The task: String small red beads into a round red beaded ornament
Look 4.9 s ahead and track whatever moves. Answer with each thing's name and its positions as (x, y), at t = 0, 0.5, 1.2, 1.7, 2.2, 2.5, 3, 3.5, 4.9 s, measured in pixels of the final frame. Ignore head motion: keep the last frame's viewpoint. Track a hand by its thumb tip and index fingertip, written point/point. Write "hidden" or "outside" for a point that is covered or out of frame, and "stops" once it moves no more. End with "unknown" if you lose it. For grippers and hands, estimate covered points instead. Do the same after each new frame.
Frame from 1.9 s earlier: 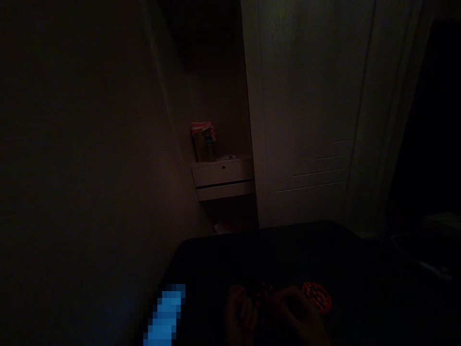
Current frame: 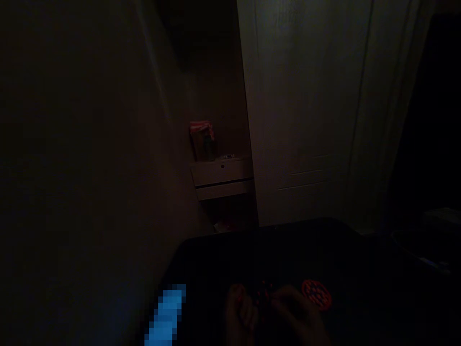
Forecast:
right hand: (273, 300)/(273, 303) (274, 297)/(272, 295) (281, 295)/(277, 295) (278, 294)/(275, 292) stops

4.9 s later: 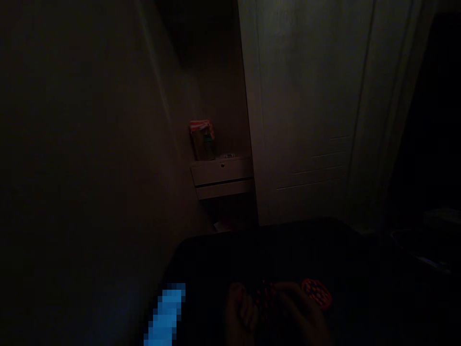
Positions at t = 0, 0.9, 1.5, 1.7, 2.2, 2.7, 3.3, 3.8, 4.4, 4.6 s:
right hand: (279, 293)/(274, 290) (276, 294)/(273, 292) (275, 296)/(273, 294) (274, 295)/(273, 295) (276, 294)/(274, 299) (277, 295)/(279, 307) (281, 293)/(283, 307) stops

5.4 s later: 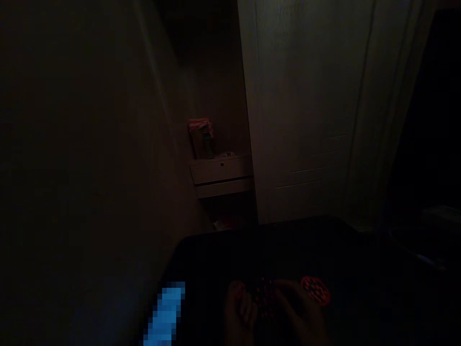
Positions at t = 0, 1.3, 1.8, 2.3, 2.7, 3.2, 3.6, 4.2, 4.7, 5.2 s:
small red beadwork piece on thread: (239, 292) (239, 292) (239, 292) (239, 292) (239, 292) (239, 292) (238, 293) (239, 293) (240, 293) (266, 290)
left hand: (241, 280)/(239, 297) (241, 280)/(240, 298) (241, 280)/(239, 296) (240, 280)/(239, 296) (240, 280)/(240, 297) (241, 281)/(239, 295) (240, 279)/(239, 294) (242, 282)/(239, 295) (240, 282)/(239, 291) (265, 289)/(265, 292)
right hand: (278, 292)/(274, 285) (284, 290)/(278, 285) (295, 282)/(288, 277) (293, 281)/(285, 275) (287, 286)/(282, 284) (282, 287)/(277, 286) (280, 287)/(275, 290) (280, 289)/(275, 290) (280, 289)/(276, 288) (272, 309)/(264, 295)

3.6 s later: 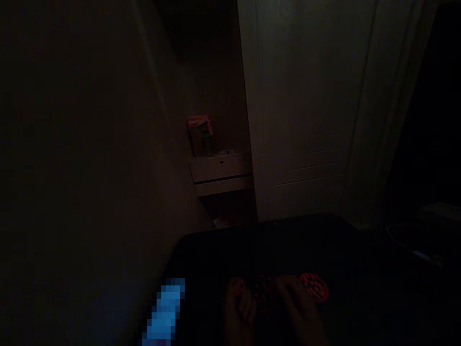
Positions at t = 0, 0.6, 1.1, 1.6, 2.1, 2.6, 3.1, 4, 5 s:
small red beadwork piece on thread: (238, 289) (238, 289) (239, 290) (265, 286) (268, 289) (271, 291) (269, 288) (238, 287) (243, 289)
left hand: (240, 276)/(239, 291) (242, 279)/(238, 292) (240, 279)/(239, 288) (264, 286)/(264, 288) (268, 287)/(266, 291) (270, 288)/(268, 292) (268, 288)/(267, 292) (239, 276)/(245, 298) (243, 278)/(248, 297)
right hand: (279, 284)/(274, 287) (279, 285)/(274, 287) (279, 286)/(275, 285) (271, 306)/(263, 291) (270, 297)/(266, 299) (272, 298)/(268, 298) (272, 302)/(270, 298) (278, 286)/(274, 286) (274, 291)/(271, 292)

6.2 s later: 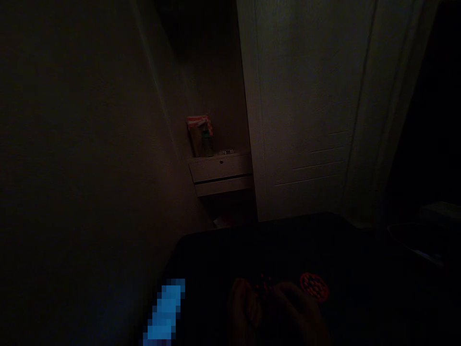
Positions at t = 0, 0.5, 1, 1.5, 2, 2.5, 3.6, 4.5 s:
small red beadwork piece on thread: (243, 288) (243, 288) (243, 289) (242, 286) (242, 287) (242, 287) (242, 285) (259, 284)
right hand: (273, 290)/(270, 294) (276, 289)/(275, 300) (279, 285)/(278, 289) (285, 287)/(280, 279) (283, 284)/(271, 274) (283, 284)/(269, 276) (273, 287)/(262, 280) (261, 295)/(254, 293)

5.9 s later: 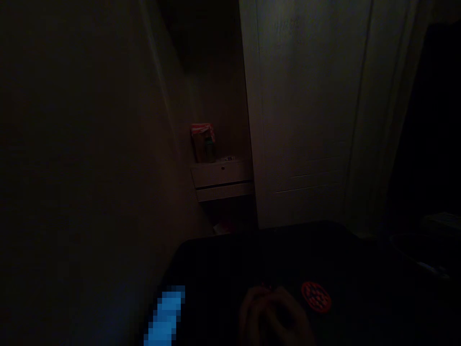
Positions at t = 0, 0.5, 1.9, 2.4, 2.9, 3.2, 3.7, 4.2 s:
small red beadwork piece on thread: (265, 293) (254, 293) (252, 295) (253, 294) stops
left hand: (264, 297)/(262, 297) (254, 291)/(255, 299) (248, 286)/(250, 301) stops
right hand: (265, 303)/(262, 308) (267, 297)/(267, 305) (281, 292)/(278, 299) (270, 294)/(268, 300) (271, 296)/(264, 295) (269, 297)/(263, 295) (266, 301)/(268, 309) (265, 301)/(266, 309)

